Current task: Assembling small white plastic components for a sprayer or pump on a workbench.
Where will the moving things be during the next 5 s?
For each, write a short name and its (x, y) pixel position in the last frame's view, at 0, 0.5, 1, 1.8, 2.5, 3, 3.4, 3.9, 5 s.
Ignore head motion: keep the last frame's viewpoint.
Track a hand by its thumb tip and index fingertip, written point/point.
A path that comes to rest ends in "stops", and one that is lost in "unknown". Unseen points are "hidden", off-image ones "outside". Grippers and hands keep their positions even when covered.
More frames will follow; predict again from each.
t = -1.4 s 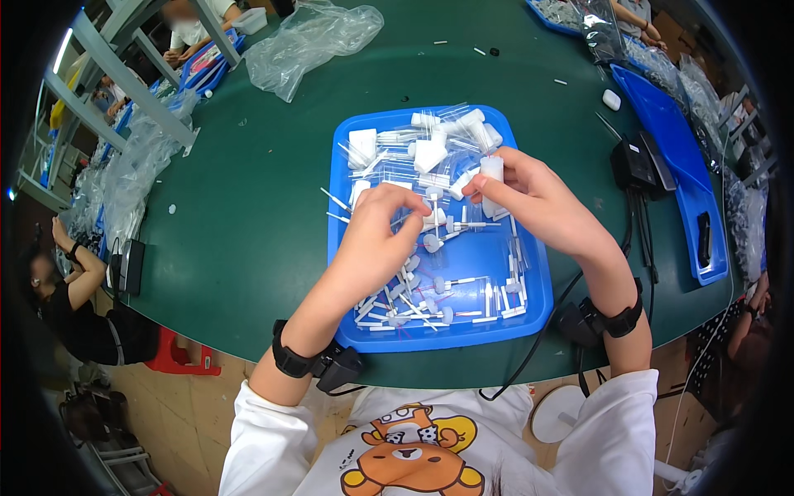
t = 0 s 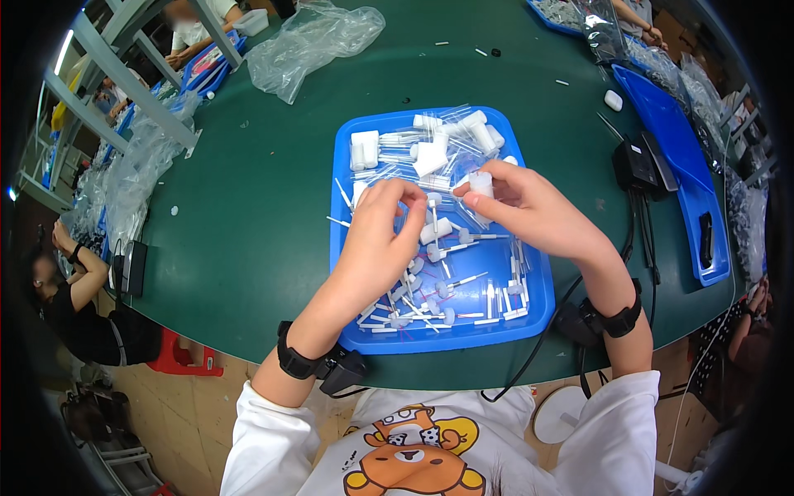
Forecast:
white cylindrical pump housing with translucent cap: (480, 185) (484, 179) (478, 198) (457, 223) (448, 213) (447, 216) (446, 218) (441, 227) (428, 241)
small clear plastic tube: (429, 202) (426, 199) (436, 205) (439, 231) (443, 260) (436, 261) (432, 262) hidden hidden
left hand: (419, 207)/(422, 204) (417, 186)/(430, 178) (450, 229)/(456, 182) (456, 254)/(458, 226) (432, 206)/(478, 207) (428, 198)/(479, 209) (434, 205)/(471, 222) (440, 216)/(465, 229) (421, 199)/(449, 212)
right hand: (469, 200)/(474, 197) (478, 200)/(464, 174) (476, 221)/(465, 188) (454, 244)/(439, 209) (472, 205)/(462, 175) (471, 207)/(455, 182) (471, 209)/(463, 188) (468, 233)/(462, 205) (445, 269)/(440, 210)

